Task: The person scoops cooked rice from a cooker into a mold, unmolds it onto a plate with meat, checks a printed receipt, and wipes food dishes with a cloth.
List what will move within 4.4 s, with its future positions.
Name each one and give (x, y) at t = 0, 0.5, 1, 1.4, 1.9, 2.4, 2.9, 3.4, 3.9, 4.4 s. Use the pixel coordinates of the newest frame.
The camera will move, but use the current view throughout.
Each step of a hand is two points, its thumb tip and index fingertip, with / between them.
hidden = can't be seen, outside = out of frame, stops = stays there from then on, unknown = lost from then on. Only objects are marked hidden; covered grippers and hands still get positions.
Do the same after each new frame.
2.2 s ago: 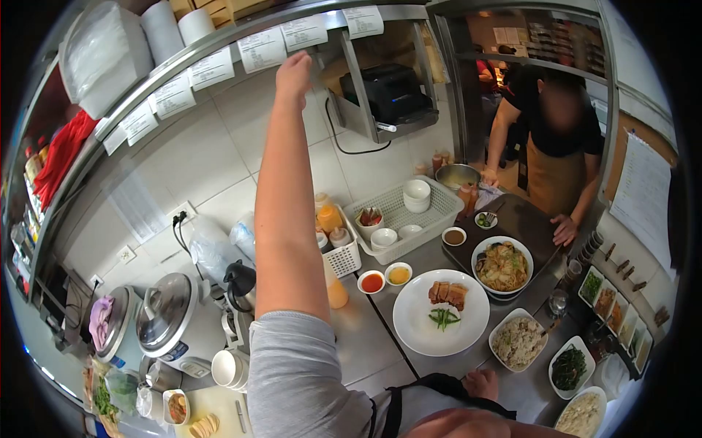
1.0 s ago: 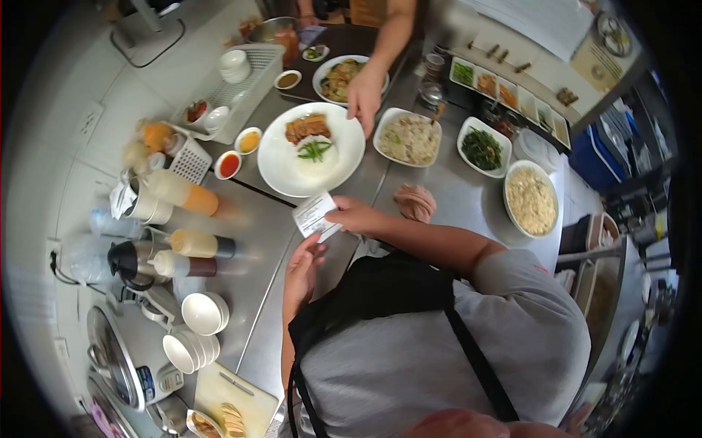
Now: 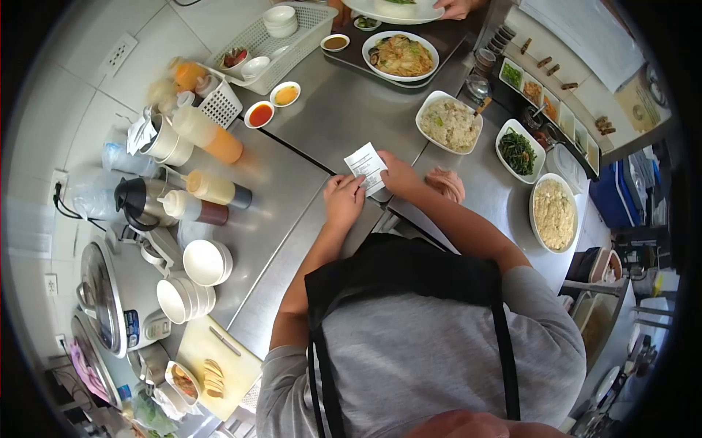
white dish of leafy greens: (519, 152) (519, 152) (519, 152) (519, 152) (519, 152) (519, 152) (519, 152) (519, 145) (514, 131) (443, 44)
right hand: (385, 172)/(380, 154) (386, 172)/(381, 172) (381, 173)/(375, 172) (381, 173)/(375, 172) (386, 162)/(384, 163) (382, 170)/(381, 171) (404, 161)/(398, 159) (501, 158)/(506, 156) (516, 155)/(520, 149) (457, 70)/(458, 65)

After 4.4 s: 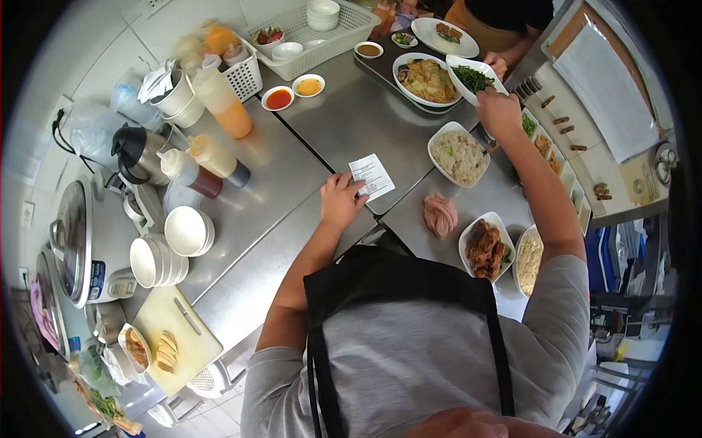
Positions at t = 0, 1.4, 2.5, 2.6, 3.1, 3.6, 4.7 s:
white printed receipt: (372, 177) (372, 176) (375, 178) (373, 178) (309, 81) (142, 58) (152, 51)
left hand: (364, 199)/(363, 183) (364, 198)/(361, 182) (366, 196)/(365, 171) (366, 194)/(364, 170) (280, 73)/(281, 57) (131, 55)/(130, 54) (145, 51)/(142, 57)
right hand: (482, 108)/(484, 103) (399, 190)/(388, 185) (410, 182)/(408, 177) (410, 181)/(408, 177) (410, 182)/(408, 180) (396, 189)/(399, 176) (395, 190)/(399, 178)

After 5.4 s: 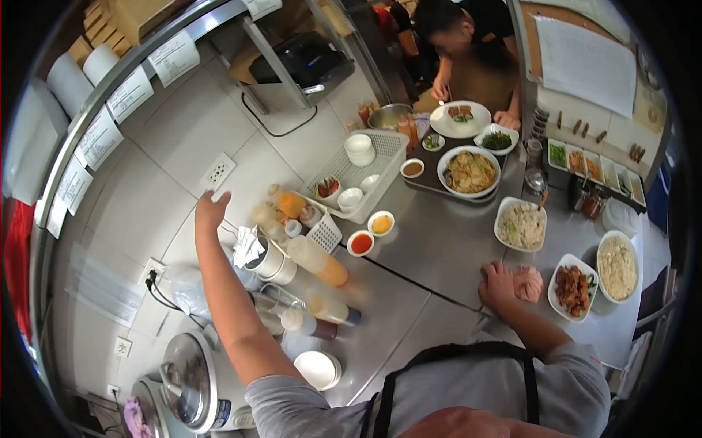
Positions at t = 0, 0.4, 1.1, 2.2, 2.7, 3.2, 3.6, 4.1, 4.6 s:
square white dish of fried meat: (573, 288) (573, 288) (574, 287) (563, 290) (558, 275) (541, 284) (537, 281) (536, 279) (524, 282)
small metal tongs: hidden hidden hidden (644, 194) (600, 251) (587, 253) (577, 246) (571, 267) (565, 257)
left hand: (228, 194)/(210, 191) (442, 220)/(427, 196) (549, 297)/(548, 293) (549, 310)/(544, 288) (543, 303)/(535, 276) (523, 316)/(520, 288) (516, 316)/(516, 288) (514, 314)/(512, 281) (507, 312)/(504, 284)
right hand: (486, 284)/(486, 269) (528, 300)/(525, 291) (602, 294)/(603, 289) (646, 206)/(647, 202) (614, 251)/(614, 246) (615, 246)/(613, 245) (598, 243)/(600, 238) (590, 264)/(591, 262) (594, 249)/(594, 248)

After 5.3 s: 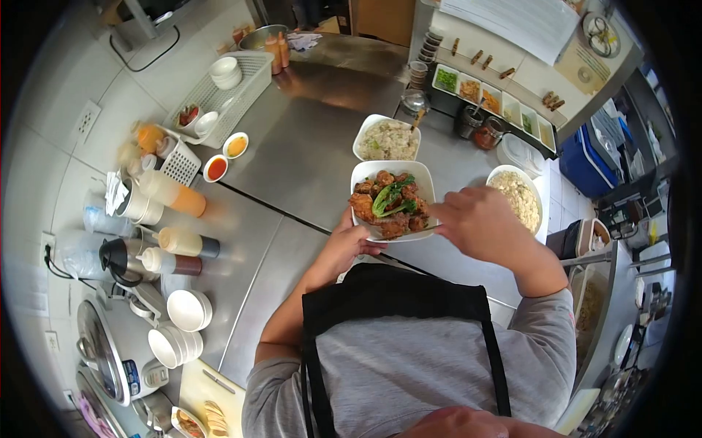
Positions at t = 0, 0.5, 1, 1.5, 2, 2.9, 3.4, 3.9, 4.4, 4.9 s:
square white dish of fried meat: (393, 200) (435, 188) (402, 193) (309, 230) (253, 266) (256, 266) (261, 269) (265, 264) stops
pink cloth: hidden hidden hidden (394, 206) (366, 211) (281, 227) (288, 232) (297, 211) (303, 216) (302, 231)
left hand: (367, 233)/(365, 201) (420, 214)/(413, 187) (390, 228)/(378, 199) (308, 271)/(289, 248) (235, 293)/(249, 283) (234, 294)/(248, 283) (218, 290)/(240, 286) (226, 268)/(234, 270) (228, 278)/(244, 279) (229, 278)/(242, 279)
right hand: (450, 223)/(453, 214) (478, 197)/(479, 186) (544, 137)/(544, 137) (411, 197)/(413, 192) (339, 213)/(344, 209) (239, 241)/(241, 240) (258, 241)/(252, 242) (261, 239)/(261, 236) (281, 213)/(278, 213) (265, 236)/(261, 237)

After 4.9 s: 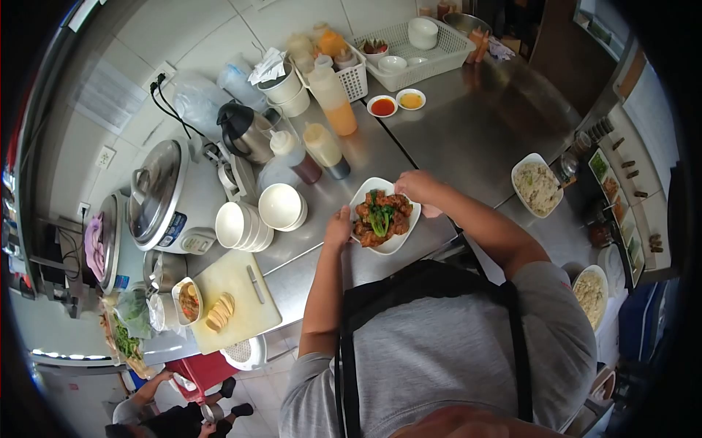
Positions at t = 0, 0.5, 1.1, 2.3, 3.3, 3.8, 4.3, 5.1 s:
square white dish of fried meat: (383, 216) (384, 212) (395, 208) (414, 188) (490, 103) (505, 82) stops
square white dish of fried rice: (537, 185) (537, 185) (537, 185) (537, 185) (530, 137) (533, 116) stops
pink cloth: (430, 208) (435, 210) (458, 228) (491, 238) hidden hidden (482, 223) (530, 198)
left hand: (346, 205)/(353, 212) (349, 214)/(364, 220) (357, 215)/(373, 229) (385, 192)/(398, 199) (489, 106)/(493, 115) (497, 58)/(496, 69) (442, 99)/(447, 106) outside
right hand: (403, 191)/(398, 189) (417, 188)/(414, 186) (448, 207)/(442, 206) (531, 222)/(533, 218) (534, 156)/(537, 152) (532, 134)/(536, 134) (495, 239)/(495, 230) (530, 216)/(543, 201)

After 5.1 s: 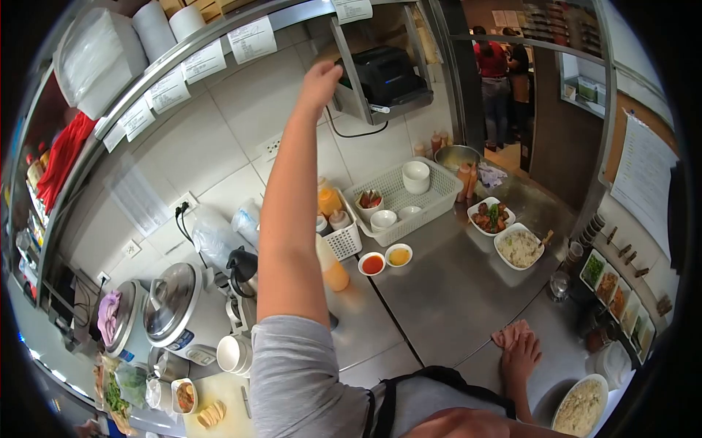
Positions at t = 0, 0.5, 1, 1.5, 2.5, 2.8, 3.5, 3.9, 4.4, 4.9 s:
white printed receipt: (353, 10) (358, 16) (396, 82) (379, 328) (381, 360) (380, 361) (380, 361) (381, 361) (381, 361) (403, 341)
pink cloth: (512, 334) (511, 334) (511, 335) (515, 354) (495, 355) (495, 355) (508, 357) (445, 422) (478, 327) (546, 345)
left hand: (339, 67)/(333, 63) (351, 7)/(339, 11) (375, 89)/(387, 83) (370, 336)/(376, 333) (374, 380)/(372, 368) (373, 380)/(372, 367) (373, 380)/(372, 367) (374, 380)/(374, 366) (373, 381)/(371, 365) (383, 352)/(392, 341)
right hand: (510, 353)/(524, 335) (509, 353)/(524, 337) (510, 353)/(524, 337) (482, 347)/(489, 334) (396, 372)/(393, 367) (410, 365)/(404, 363) (512, 339)/(511, 328) (461, 422)/(449, 418) (484, 321)/(488, 308) (545, 347)/(550, 335)

